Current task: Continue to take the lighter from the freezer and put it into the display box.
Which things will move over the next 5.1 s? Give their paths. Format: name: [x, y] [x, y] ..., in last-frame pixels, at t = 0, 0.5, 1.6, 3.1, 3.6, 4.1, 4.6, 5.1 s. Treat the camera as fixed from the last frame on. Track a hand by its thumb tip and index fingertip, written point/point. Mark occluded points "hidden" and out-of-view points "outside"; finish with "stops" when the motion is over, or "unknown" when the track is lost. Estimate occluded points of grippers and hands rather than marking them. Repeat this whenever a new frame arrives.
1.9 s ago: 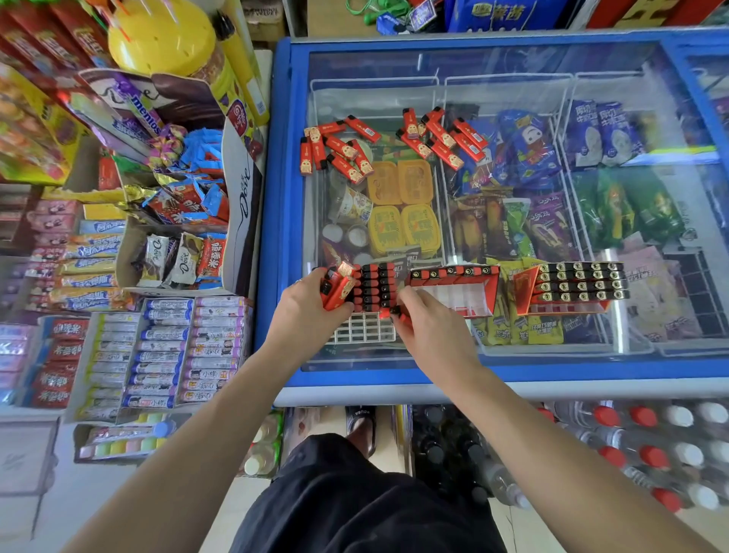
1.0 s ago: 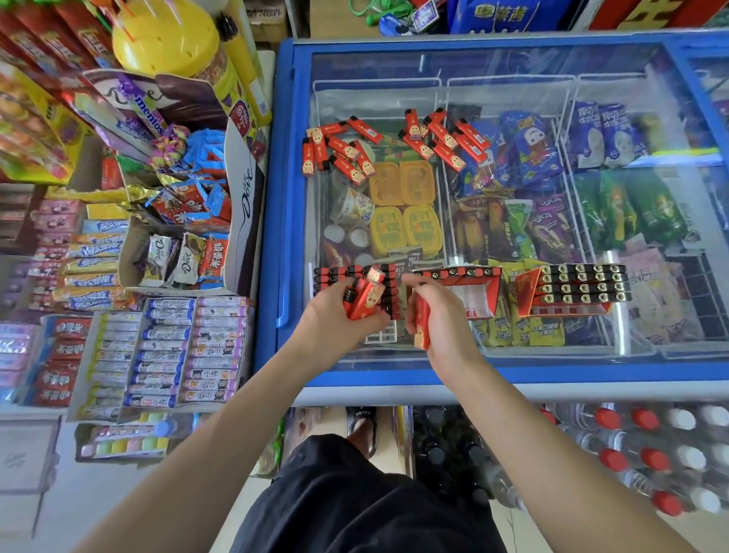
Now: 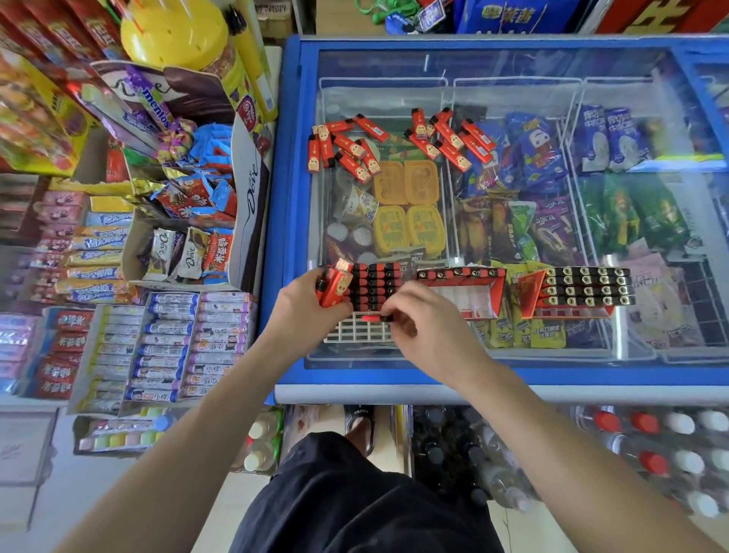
first bunch of red lighters: [335, 284] [336, 285] [336, 287] [313, 288] stops
red lighter with black cap: hidden hidden [377, 289] [353, 315] [353, 314] hidden hidden hidden
left hand: [349, 301]/[343, 293] [349, 303]/[341, 296] [368, 300]/[364, 298] [334, 291]/[316, 296] [333, 290]/[315, 298] [331, 287]/[320, 295] [337, 280]/[322, 311] [345, 295]/[330, 306]
right hand: [393, 322]/[383, 314] [390, 321]/[382, 316] [390, 282]/[384, 273] [370, 322]/[363, 314] [376, 314]/[370, 316] [376, 316]/[366, 315] [368, 304]/[349, 280] [339, 308]/[329, 277]

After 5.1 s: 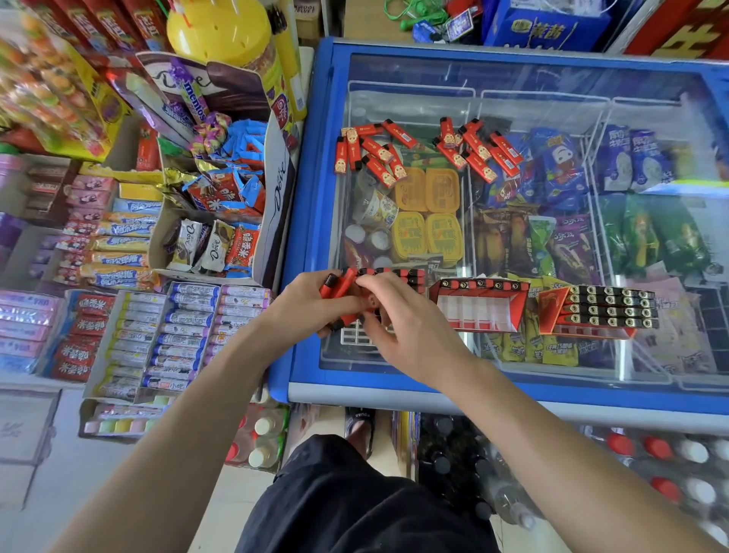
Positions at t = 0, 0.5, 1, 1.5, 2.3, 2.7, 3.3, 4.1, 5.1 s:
first bunch of red lighters: [338, 285] [335, 285] [318, 286] [326, 295] [326, 292] [322, 291] hidden hidden hidden
red lighter with black cap: [367, 299] [363, 307] [364, 315] [359, 318] hidden hidden hidden hidden hidden
red lighter with black cap: hidden hidden hidden hidden hidden hidden [302, 293] [317, 300] [346, 297]
left hand: [372, 299]/[355, 308] [363, 285]/[355, 302] [341, 291]/[328, 301] [354, 303]/[334, 308] [339, 278]/[347, 297] [344, 280]/[348, 299] [318, 280]/[314, 306] [335, 303]/[333, 306] [341, 276]/[341, 275]
right hand: [365, 312]/[357, 280] [364, 317]/[370, 307] [380, 313]/[370, 301] [376, 320]/[372, 315] [371, 310]/[365, 298] [360, 293]/[346, 267] [362, 303]/[358, 293] [362, 324]/[353, 320] [374, 292]/[365, 263]

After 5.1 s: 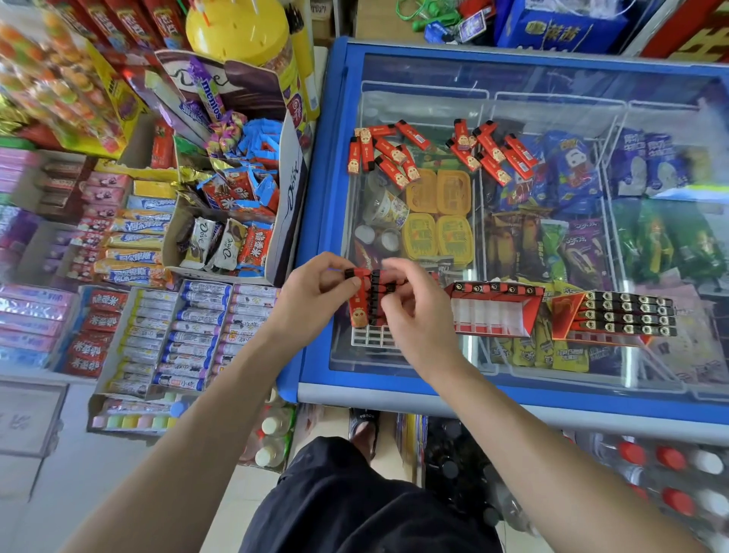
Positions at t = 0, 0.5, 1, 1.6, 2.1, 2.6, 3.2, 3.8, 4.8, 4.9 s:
red lighter with black cap: [360, 299] [372, 315] [364, 327] [360, 323] stops
second bunch of red lighters: [374, 152] [374, 152] [374, 152] [374, 152] [374, 152] [374, 152] [374, 152] [375, 167] [362, 182] [362, 182]
red lighter with black cap: hidden hidden hidden hidden hidden hidden hidden [402, 149] [418, 153] [414, 151]
left hand: [355, 278]/[355, 277] [349, 292]/[349, 283] [353, 315]/[344, 298] [356, 315]/[345, 303] [352, 313]/[345, 305] [367, 193]/[358, 170] [378, 164]/[380, 116] [386, 181]/[372, 149] [352, 185]/[370, 169] [351, 193]/[367, 183]
right hand: [388, 295]/[380, 265] [378, 308]/[375, 288] [374, 336]/[372, 327] [376, 328]/[371, 326] [365, 323]/[368, 334] [396, 214]/[407, 185] [382, 174]/[390, 132] [392, 191]/[416, 153] [434, 149]/[440, 137] [426, 145]/[435, 132]

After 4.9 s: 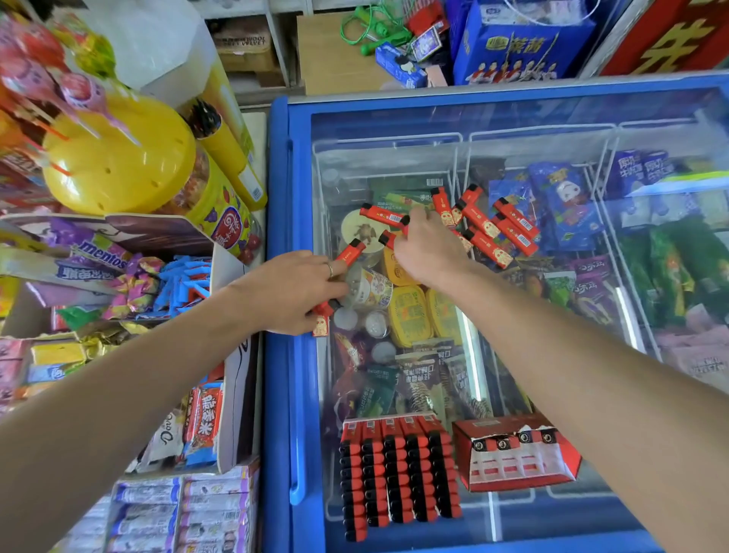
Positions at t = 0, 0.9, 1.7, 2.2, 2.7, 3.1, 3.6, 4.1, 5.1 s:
second bunch of red lighters: [331, 285] [352, 252] [339, 271] [354, 354] [346, 451] [339, 495] [315, 492] [326, 497] [331, 509]
red lighter with black cap: [390, 241] hidden [398, 267] [413, 380] [432, 472] [417, 519] outside [385, 527] hidden
red lighter with black cap: [385, 216] [375, 212] [402, 252] [437, 319] [520, 421] [492, 458] [463, 523] [416, 543] [462, 518]
red lighter with black cap: hidden hidden hidden [467, 424] outside outside outside outside outside
left hand: [319, 312]/[338, 293] [346, 264]/[337, 256] [354, 292]/[349, 292] [408, 384]/[393, 382] [406, 498]/[404, 470] [394, 537]/[399, 524] [357, 523]/[342, 533] [362, 527]/[337, 531] [377, 525]/[346, 535]
right hand: [404, 236]/[411, 213] [412, 232]/[394, 212] [401, 272]/[406, 274] [405, 369]/[410, 359] [472, 451]/[473, 489] [457, 507]/[440, 492] outside/[437, 552] outside/[415, 538] [442, 525]/[429, 523]

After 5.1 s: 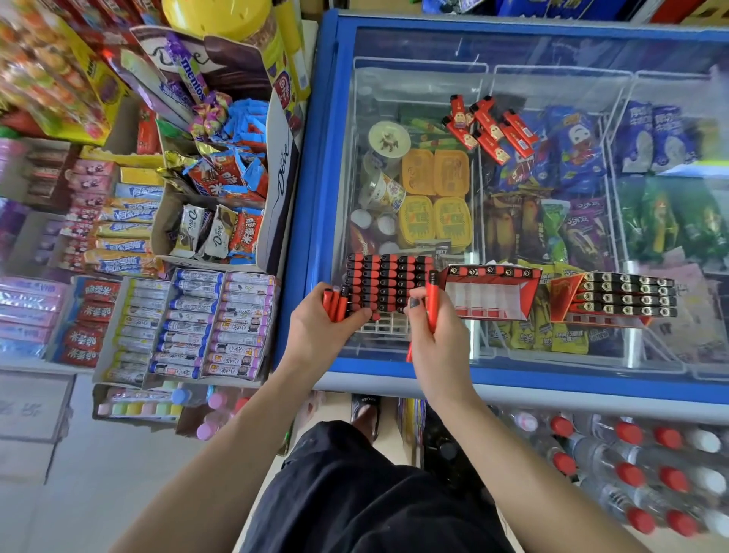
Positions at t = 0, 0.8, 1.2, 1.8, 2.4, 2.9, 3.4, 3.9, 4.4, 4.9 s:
second bunch of red lighters: [335, 304] [368, 312] [354, 307] [345, 304] [343, 304] [366, 303] [370, 305] [390, 315] [382, 311] [364, 301]
red lighter with black cap: [432, 302] [445, 284] [443, 293] [445, 309] [399, 321] [403, 319] [435, 320] [431, 319] [427, 316] [421, 319]
red lighter with black cap: [410, 352] [424, 362] [445, 377] hidden hidden hidden hidden [453, 390] [462, 361] [483, 375]
left hand: [368, 308]/[345, 310] [393, 323]/[378, 316] [385, 321]/[372, 308] [367, 315]/[350, 306] [370, 313]/[349, 307] [389, 309]/[369, 298] [398, 311]/[383, 304] [422, 333]/[408, 316] [416, 328]/[403, 335] [393, 317]/[378, 323]
right hand: [416, 298]/[406, 300] [420, 284]/[408, 281] [422, 301]/[414, 306] [424, 315]/[423, 311] [397, 329]/[403, 318] [396, 322]/[402, 320] [440, 310]/[423, 314] [435, 316]/[430, 322] [445, 309]/[429, 282] [448, 308]/[453, 313]

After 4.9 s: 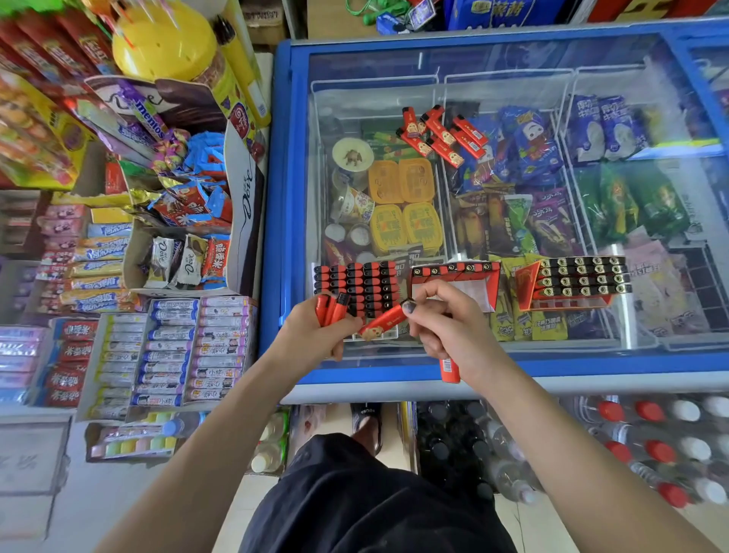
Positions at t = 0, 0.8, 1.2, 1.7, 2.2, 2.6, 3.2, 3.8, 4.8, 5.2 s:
second bunch of red lighters: [331, 310] [340, 307] [339, 308] [351, 313] [355, 309] [381, 319] [367, 321] [340, 316] [347, 311] [357, 321]
red lighter with black cap: [449, 368] hidden hidden hidden [418, 333] [426, 320] [402, 326] [394, 327] hidden hidden
red lighter with black cap: hidden hidden hidden hidden hidden hidden hidden hidden [364, 335] [396, 332]
left hand: [360, 323]/[347, 330] [356, 319]/[345, 304] [356, 318]/[346, 304] [365, 319]/[351, 309] [368, 316]/[354, 306] [414, 331]/[392, 325] [384, 340]/[377, 328] [357, 322]/[345, 311] [380, 317]/[368, 319] [385, 320]/[363, 331]
right hand: [409, 308]/[415, 312] [393, 334]/[391, 323] [387, 326]/[389, 322] [386, 333]/[389, 329] [398, 327]/[401, 316] [431, 299]/[420, 284] [419, 312]/[404, 293] [407, 334]/[400, 325] [393, 303]/[383, 292] [416, 315]/[411, 309]

